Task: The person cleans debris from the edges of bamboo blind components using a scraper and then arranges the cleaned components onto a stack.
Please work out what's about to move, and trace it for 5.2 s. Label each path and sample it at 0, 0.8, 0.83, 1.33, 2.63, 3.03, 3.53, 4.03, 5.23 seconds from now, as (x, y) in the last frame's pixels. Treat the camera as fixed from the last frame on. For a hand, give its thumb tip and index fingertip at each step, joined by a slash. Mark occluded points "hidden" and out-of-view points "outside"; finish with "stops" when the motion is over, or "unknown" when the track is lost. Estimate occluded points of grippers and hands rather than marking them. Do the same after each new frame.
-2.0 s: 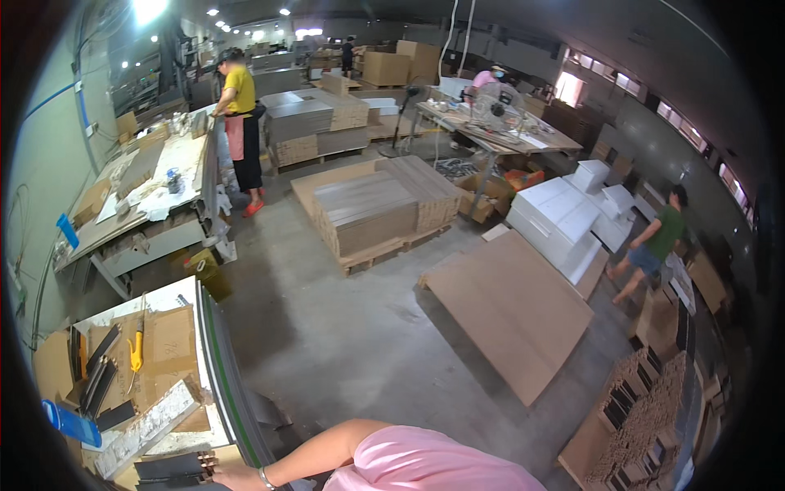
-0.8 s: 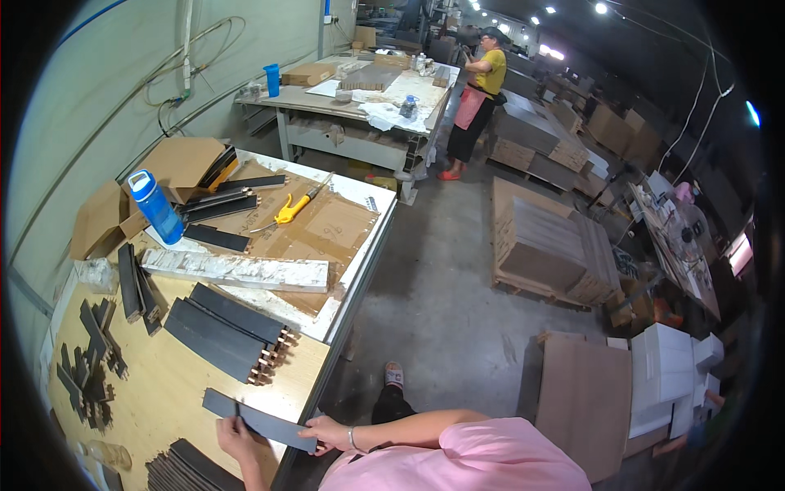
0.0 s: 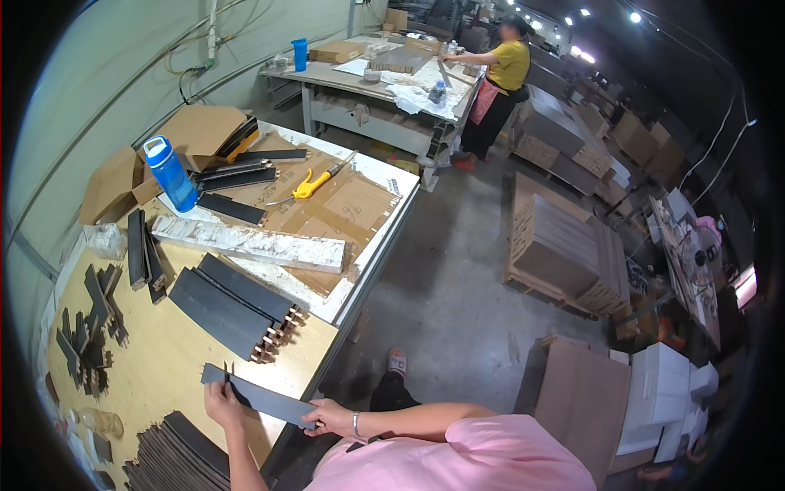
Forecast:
flat metal scraper blade: (227, 374) (282, 385) (263, 374) (217, 381) (242, 403) (202, 369) (203, 370) (210, 376) hidden
left hand: (233, 389)/(232, 392) (282, 409)/(281, 410) (263, 394)/(262, 396) (225, 384)/(224, 387) (247, 412)/(246, 413) (207, 379)/(206, 381) (217, 381)/(216, 383) (216, 385)/(213, 385) (263, 399)/(262, 400)
right hand: (300, 417)/(295, 414) (321, 431)/(318, 428) (322, 424)/(314, 420) (325, 421)/(314, 417) (316, 393)/(310, 403) (321, 420)/(314, 392) (324, 416)/(316, 405) (324, 413)/(318, 406) (337, 406)/(324, 401)

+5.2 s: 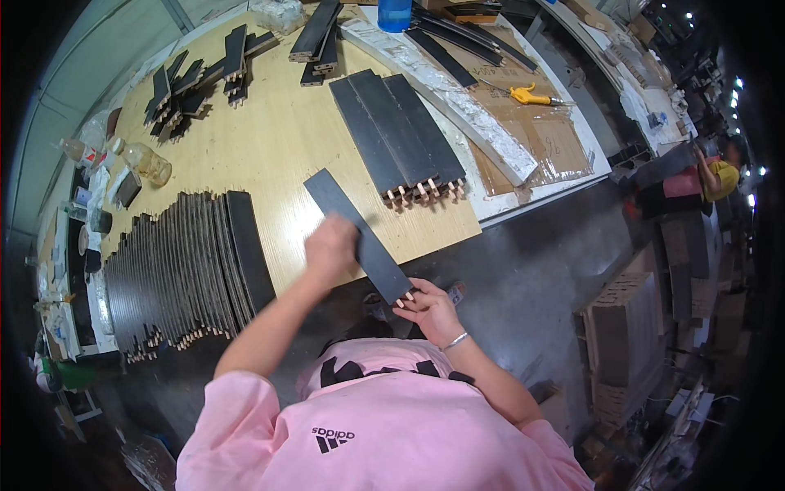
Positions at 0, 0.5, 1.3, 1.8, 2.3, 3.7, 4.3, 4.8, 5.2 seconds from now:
flat metal scraper blade: hidden (378, 257) (336, 273) (247, 235) hidden (304, 229) (351, 229) (339, 230) (329, 230)
black slat with dowel ends: (361, 239) (333, 224) (263, 247) (279, 226) (275, 209) (248, 235) (265, 227) stops
black slat with dowel ends: hidden hidden hidden hidden hidden (372, 202) (351, 242) (347, 230) (352, 229)
left hand: (350, 239)/(349, 240) (365, 274)/(362, 270) (331, 288)/(326, 284) (241, 250)/(241, 243) (268, 326)/(269, 322) (299, 247)/(296, 243) (343, 244)/(343, 242) (385, 299)/(387, 296) (324, 249)/(322, 246)
right hand: (413, 297)/(403, 283) (373, 295)/(375, 285) (341, 264)/(336, 246) (323, 288)/(298, 259) (300, 263)/(278, 233) (398, 261)/(420, 234) (406, 271)/(383, 287) (431, 253)/(384, 274) (407, 269)/(391, 276)

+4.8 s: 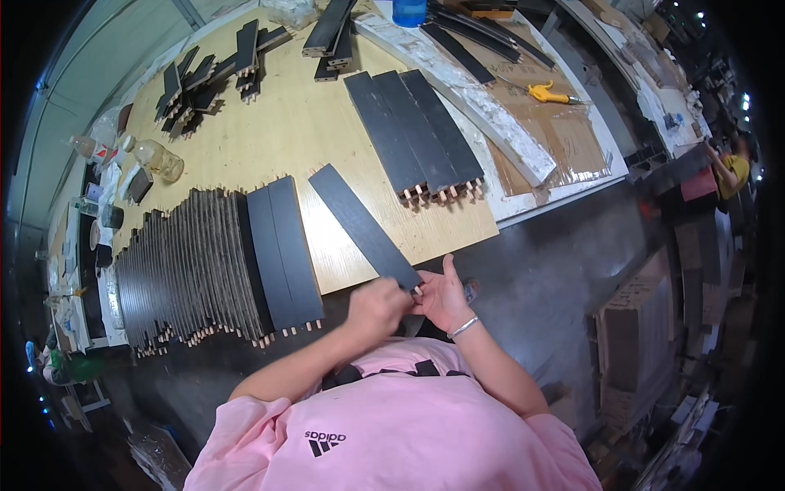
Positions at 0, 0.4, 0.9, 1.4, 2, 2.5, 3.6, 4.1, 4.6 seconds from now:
flat metal scraper blade: (357, 228) (347, 228) (333, 161) (346, 175) (345, 171) hidden (378, 248) (398, 263) (442, 278)
black slat with dowel ends: (364, 228) (370, 227) (380, 229) (383, 230) (393, 240) (387, 232) (382, 250) (461, 266) (475, 270)
left hand: (401, 299)/(403, 296) (341, 247)/(339, 244) (328, 175)/(326, 174) (344, 189)/(342, 186) (332, 181)/(331, 179) (391, 269)/(392, 269) (375, 260)/(374, 256) (391, 278)/(393, 267) (425, 289)/(432, 287)
right hand: (449, 253)/(400, 274) (425, 269)/(408, 276) (407, 296)/(422, 272) (411, 296)/(414, 279) (425, 310)/(436, 299) (420, 297)/(425, 286) (417, 309)/(423, 292) (449, 297)/(447, 273) (475, 295)/(478, 270)

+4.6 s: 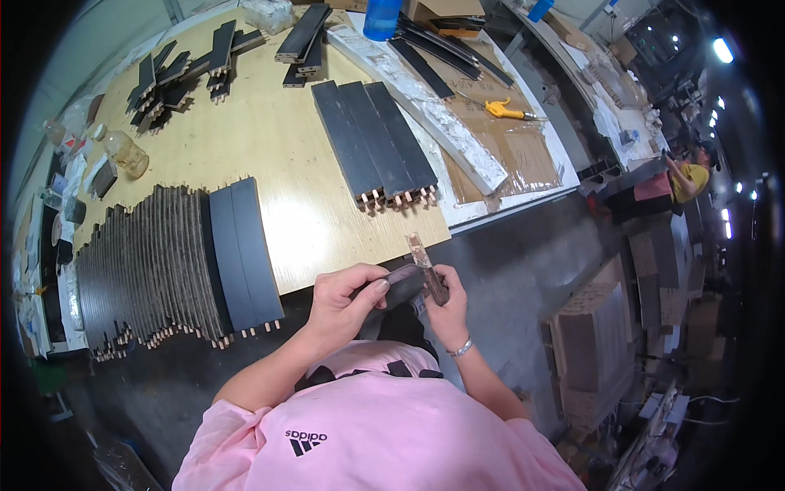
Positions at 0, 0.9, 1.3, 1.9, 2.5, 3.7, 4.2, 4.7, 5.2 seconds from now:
flat metal scraper blade: (400, 274) (435, 300) (455, 315) (469, 349) (467, 358) (491, 377) (487, 364) (488, 360) (478, 346)
black slat with dowel ends: (429, 273) (456, 316) (478, 331) (482, 354) (480, 353) (494, 347) stops
left hand: (384, 284)/(390, 282) (424, 303)/(423, 308) (446, 325)/(445, 326) (459, 356)/(458, 359) (460, 369)/(457, 370) (477, 383)/(477, 380) (476, 368)/(473, 369) (478, 366)/(475, 368) (472, 358)/(469, 360)
right hand: (430, 296)/(432, 272) (458, 337)/(466, 320) (479, 351)/(484, 337) (483, 370)/(486, 355) (486, 367)/(491, 352) (500, 363)/(509, 348) (502, 360)/(509, 345) (495, 360)/(500, 346) (493, 364)/(495, 349)

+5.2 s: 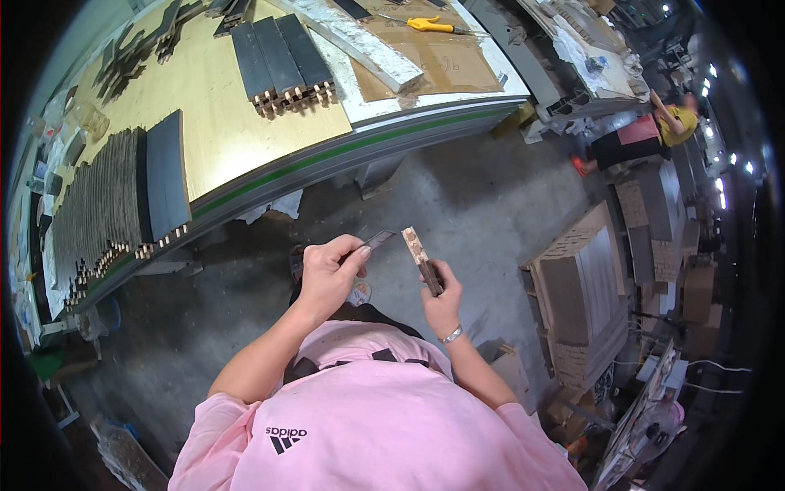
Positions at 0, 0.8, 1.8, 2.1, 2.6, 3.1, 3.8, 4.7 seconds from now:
flat metal scraper blade: (378, 241) (371, 254) (289, 244) (210, 239) (164, 239) (179, 220) (162, 219) (179, 208)
black slat with dowel ends: (173, 169) (173, 169) (173, 169) (173, 169) (173, 169) (187, 161) (161, 168) (173, 155)
black slat with dowel ends: (157, 180) (157, 180) (157, 180) (157, 180) (157, 180) (157, 180) (157, 180) (165, 162)
black slat with dowel ends: (423, 263) (419, 268) (382, 219) (223, 171) (176, 152) (189, 143) (163, 156) (179, 144)
left hand: (369, 255)/(369, 260) (361, 264)/(360, 265) (287, 259)/(294, 265) (208, 255)/(216, 258) (163, 250)/(169, 251) (175, 232)/(182, 233) (160, 232)/(166, 233) (179, 216)/(185, 216)
right hand: (427, 284)/(427, 265) (433, 284)/(438, 265) (379, 238)/(382, 224) (224, 182)/(244, 166) (185, 176)/(203, 132) (202, 170)/(217, 121) (171, 191)/(188, 133) (189, 177)/(202, 120)

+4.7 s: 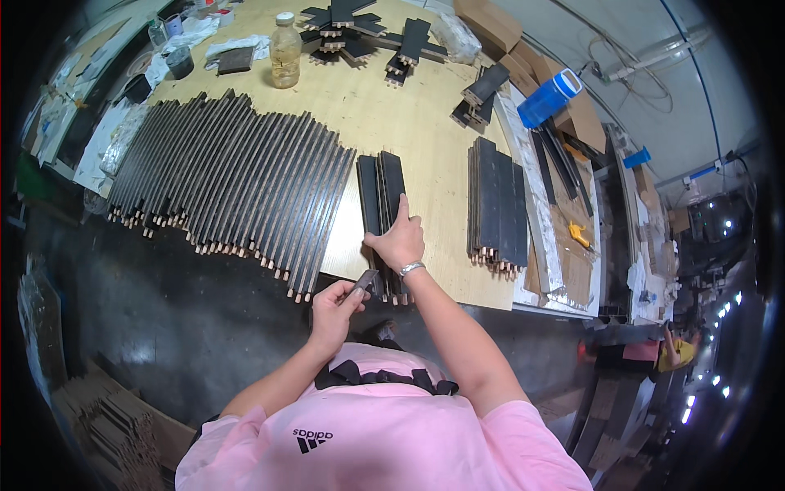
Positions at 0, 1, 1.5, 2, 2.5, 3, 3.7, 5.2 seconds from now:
flat metal scraper blade: (364, 281) (360, 281) (395, 284) (415, 253) (422, 200) (446, 295) (454, 271) (450, 264)
black slat with dowel ends: (385, 225) (359, 213) (356, 223) stops
black slat with dowel ends: (370, 221) (352, 213) (350, 221) stops
black slat with dowel ends: (395, 218) (367, 214) (358, 225) stops
black slat with dowel ends: (486, 194) (486, 194) (485, 200) (464, 239) (439, 267) (434, 263) (436, 264) (440, 261)
left hand: (361, 290)/(365, 292) (355, 293)/(360, 293) (390, 295)/(393, 297) (408, 266)/(413, 268) (415, 203)/(412, 202) (435, 285)/(436, 285) (444, 280)/(443, 280) (440, 269)/(440, 266)
right hand: (368, 240)/(409, 198) (348, 224)/(372, 207) (468, 243)/(493, 228) (454, 301)/(467, 285) (433, 329)/(457, 311) (429, 332)/(437, 316) (434, 344)/(447, 323) (440, 316)/(443, 303)

